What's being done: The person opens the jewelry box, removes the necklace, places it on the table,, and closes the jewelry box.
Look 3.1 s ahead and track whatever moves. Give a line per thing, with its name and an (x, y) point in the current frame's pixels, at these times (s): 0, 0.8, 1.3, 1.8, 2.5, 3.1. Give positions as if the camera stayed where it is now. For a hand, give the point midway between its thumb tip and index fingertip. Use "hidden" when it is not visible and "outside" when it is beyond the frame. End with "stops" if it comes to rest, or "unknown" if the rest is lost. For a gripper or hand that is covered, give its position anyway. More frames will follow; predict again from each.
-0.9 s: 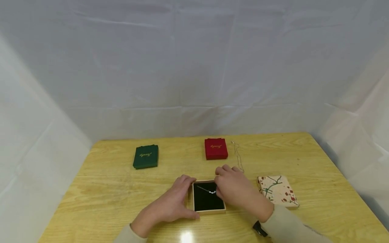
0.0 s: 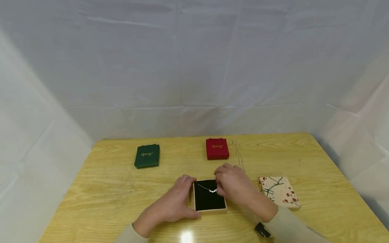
black foam insert: (209, 196) (209, 195) (209, 193) (210, 186) stops
left hand: (194, 193) (195, 193) (195, 195) (195, 193) (194, 178) (195, 181)
right hand: (215, 183) (211, 183) (211, 177) (213, 170) stops

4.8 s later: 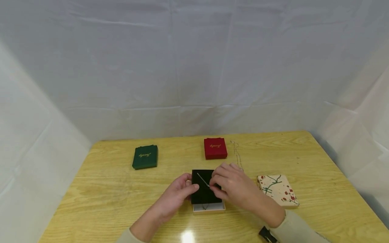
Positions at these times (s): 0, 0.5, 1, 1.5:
silver necklace with beaded pendant: (208, 186) (207, 179) (207, 170) (203, 167)
right hand: (206, 185) (204, 179) (205, 169) (199, 165)

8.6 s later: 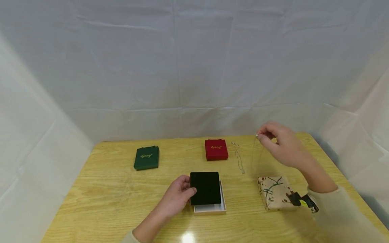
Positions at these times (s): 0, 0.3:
silver necklace with beaded pendant: (256, 155) (261, 149)

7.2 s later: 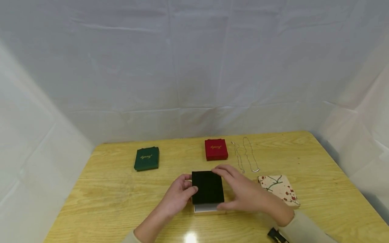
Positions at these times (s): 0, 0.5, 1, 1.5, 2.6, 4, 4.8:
black foam insert: (208, 187) (210, 188) (214, 189) (217, 191) (219, 194) (211, 196) (209, 197)
left hand: (191, 181) (191, 180) (191, 180) (193, 187) (194, 195) stops
right hand: (208, 186) (209, 187) (213, 188) (216, 190) (217, 192) (209, 195) (207, 196)

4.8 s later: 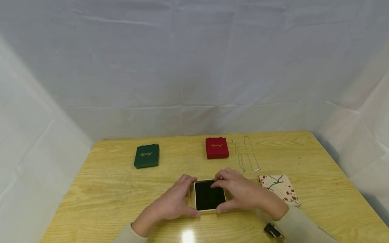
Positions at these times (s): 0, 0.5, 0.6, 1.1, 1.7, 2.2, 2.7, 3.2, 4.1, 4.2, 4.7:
right hand: (207, 195) (208, 194) (208, 194) (208, 194) (210, 193) (218, 185) (234, 180) (252, 181) (265, 188) stops

